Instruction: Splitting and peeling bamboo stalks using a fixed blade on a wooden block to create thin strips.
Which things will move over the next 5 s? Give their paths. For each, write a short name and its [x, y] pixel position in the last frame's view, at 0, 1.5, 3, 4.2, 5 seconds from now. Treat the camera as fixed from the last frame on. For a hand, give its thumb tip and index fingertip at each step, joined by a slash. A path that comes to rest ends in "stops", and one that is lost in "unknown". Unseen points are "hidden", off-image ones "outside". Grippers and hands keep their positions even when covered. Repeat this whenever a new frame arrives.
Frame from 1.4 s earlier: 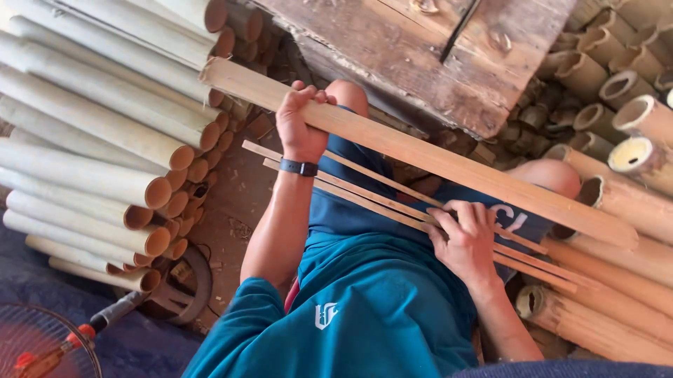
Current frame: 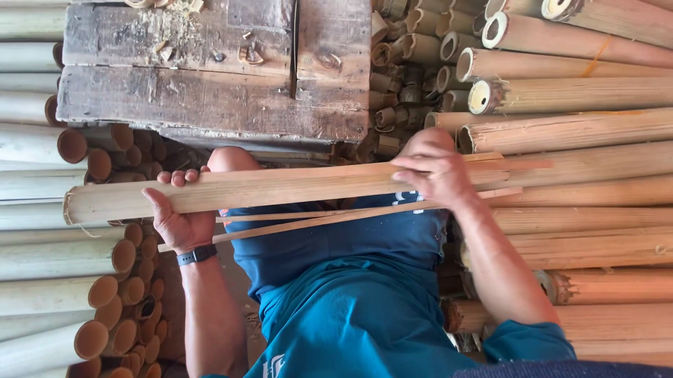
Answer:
split bamboo slat: [289, 187] [310, 185] [308, 190] [406, 138] [464, 105]
thin bamboo measuring strip: [336, 175] [333, 178] [331, 182] [422, 135] [467, 100]
left hand: [143, 191]/[164, 180] [160, 184]/[175, 174] [171, 189]/[180, 180] [278, 119]/[286, 119] [362, 116]/[362, 85]
right hand: [393, 178]/[393, 164] [382, 192]/[380, 179] [336, 191]/[331, 177] [427, 151]/[417, 129] [469, 115]/[463, 95]

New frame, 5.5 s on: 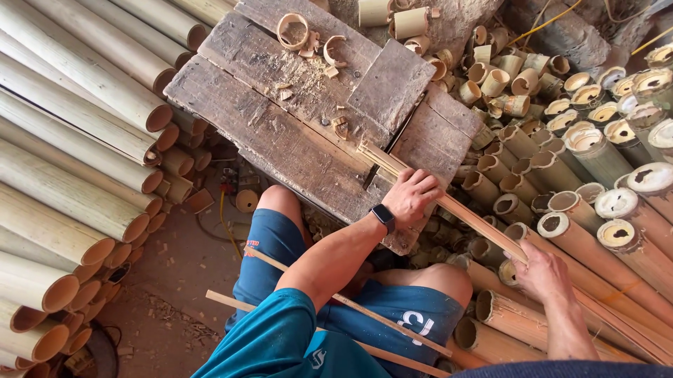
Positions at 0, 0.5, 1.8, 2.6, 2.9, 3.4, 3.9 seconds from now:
split bamboo slat: [515, 250] [518, 237] [503, 232] [510, 213] [512, 211] [513, 216] [502, 211]
thin bamboo measuring strip: [520, 248] [523, 235] [510, 226] [516, 205] [518, 204] [519, 209] [507, 202]
left hand: [423, 211]/[442, 193] [432, 189]/[449, 179] [440, 217]/[449, 178] [444, 196]/[462, 160] [445, 193]/[461, 158] [448, 193]/[450, 151] [447, 195]/[442, 153]
right hand: [510, 258]/[517, 244] [515, 246]/[542, 260] [512, 241]/[521, 242] [516, 226]/[542, 220] [517, 224]/[545, 217] [517, 225]/[539, 221] [515, 227]/[536, 233]

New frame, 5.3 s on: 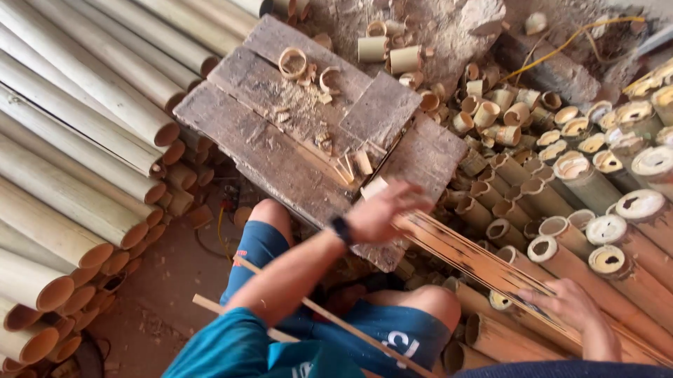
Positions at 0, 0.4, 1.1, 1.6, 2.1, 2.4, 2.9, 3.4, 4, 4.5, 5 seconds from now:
split bamboo slat: [505, 279] [511, 328] [507, 364] outside outside outside outside outside hidden hidden hidden
thin bamboo measuring strip: [513, 271] [520, 320] [516, 356] [524, 376] outside outside outside outside outside outside [546, 377]
smooth bamboo tube: hidden hidden hidden hidden outside outside outside outside outside outside [510, 363]
small bamboo scraps: [355, 164] [350, 173] [345, 207] hidden hidden hidden hidden hidden hidden hidden hidden
left hand: [410, 233]/[426, 197] [357, 168]/[371, 143] [339, 217]/[342, 202] [398, 250]/[397, 237] [421, 297]/[436, 292] [408, 371]/[439, 345] [441, 367]/[435, 368] outside [492, 366]/[516, 346] [449, 347]/[481, 300] [362, 313]/[395, 282]
right hand: [528, 299]/[540, 300] [546, 365]/[552, 364] outside outside outside outside outside outside outside outside [501, 363]/[510, 345]

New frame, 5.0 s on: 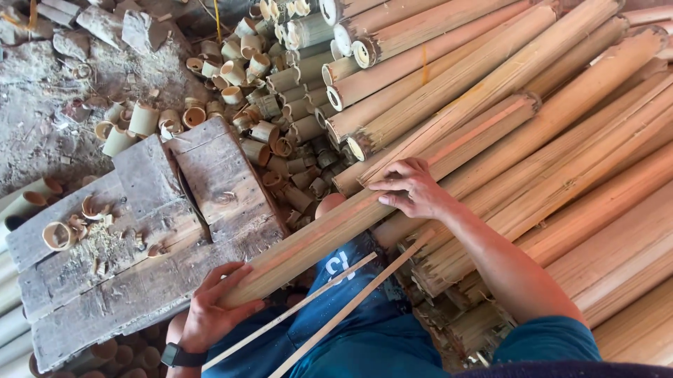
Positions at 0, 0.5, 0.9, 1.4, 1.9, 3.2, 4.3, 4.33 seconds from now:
thin bamboo measuring strip: [394, 184] [375, 164] [347, 144] [330, 136] [329, 137] [334, 134] [372, 191] [372, 189]
smooth bamboo tube: [384, 200] [385, 173] [358, 155] [346, 147] [347, 148] [351, 145] [384, 195] [383, 193]
left hand: [260, 307]/[249, 265] [270, 244]/[251, 207] [284, 211]/[259, 183] [280, 201]/[254, 173] [284, 200]/[252, 170] [286, 200]/[259, 171] [234, 258]/[231, 261] [233, 257]/[230, 261]
right hand: [382, 206]/[372, 191] [397, 188]/[382, 153] [367, 174]/[347, 138] [364, 165]/[344, 127] [368, 166]/[354, 128] [361, 168]/[357, 137] [373, 208]/[379, 192] [376, 208]/[383, 203]

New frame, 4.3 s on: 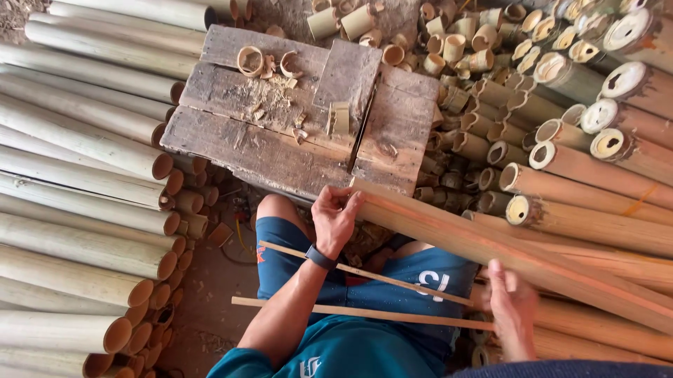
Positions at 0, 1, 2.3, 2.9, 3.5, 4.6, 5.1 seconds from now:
thin bamboo measuring strip: [520, 253] hidden [519, 187] [520, 177] [525, 175] [540, 178] [535, 211]
smooth bamboo tube: [515, 260] hidden [499, 199] [505, 182] [510, 180] [523, 188] [548, 227]
short bamboo offcut: [339, 119] outside hidden hidden hidden hidden hidden
left hand: [359, 196]/[353, 196] [396, 64]/[373, 12] [410, 200]/[420, 160] [421, 188]/[421, 142] [426, 185]/[423, 141] [427, 187]/[429, 142] [382, 211]/[368, 180]

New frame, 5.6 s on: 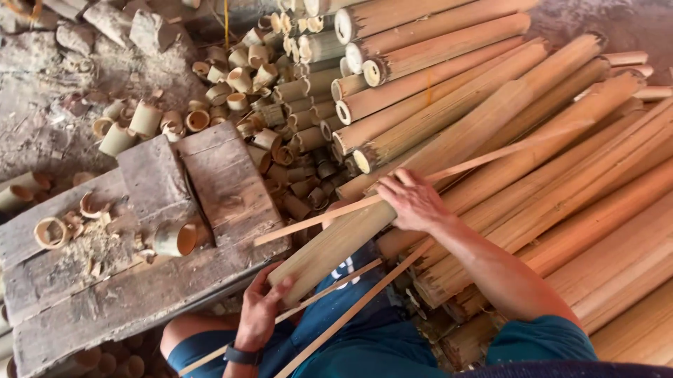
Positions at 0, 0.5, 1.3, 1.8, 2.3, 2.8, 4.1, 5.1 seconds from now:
thin bamboo measuring strip: [426, 180] [557, 209] [548, 251] [433, 206] [369, 192] [366, 191] [349, 149] [338, 142]
smooth bamboo tube: [405, 189] [505, 142] [649, 45] hidden hidden hidden hidden hidden
cracked bamboo tube: [489, 92] [489, 92] [509, 105] [428, 176] [370, 201] [334, 205] [288, 183] [284, 177]
left hand: [290, 280]/[285, 262] [386, 210]/[374, 209] [393, 210]/[376, 183] [262, 274]/[264, 242] [227, 281]/[227, 273] [233, 266]/[228, 260] [299, 217]/[271, 185] [284, 205]/[256, 172]
right hand: [402, 216]/[380, 188] [515, 206]/[538, 199] [511, 250]/[533, 241] [393, 221]/[385, 203] [349, 211]/[338, 198] [380, 207]/[369, 169] [365, 186]/[346, 151] [363, 177]/[356, 135]

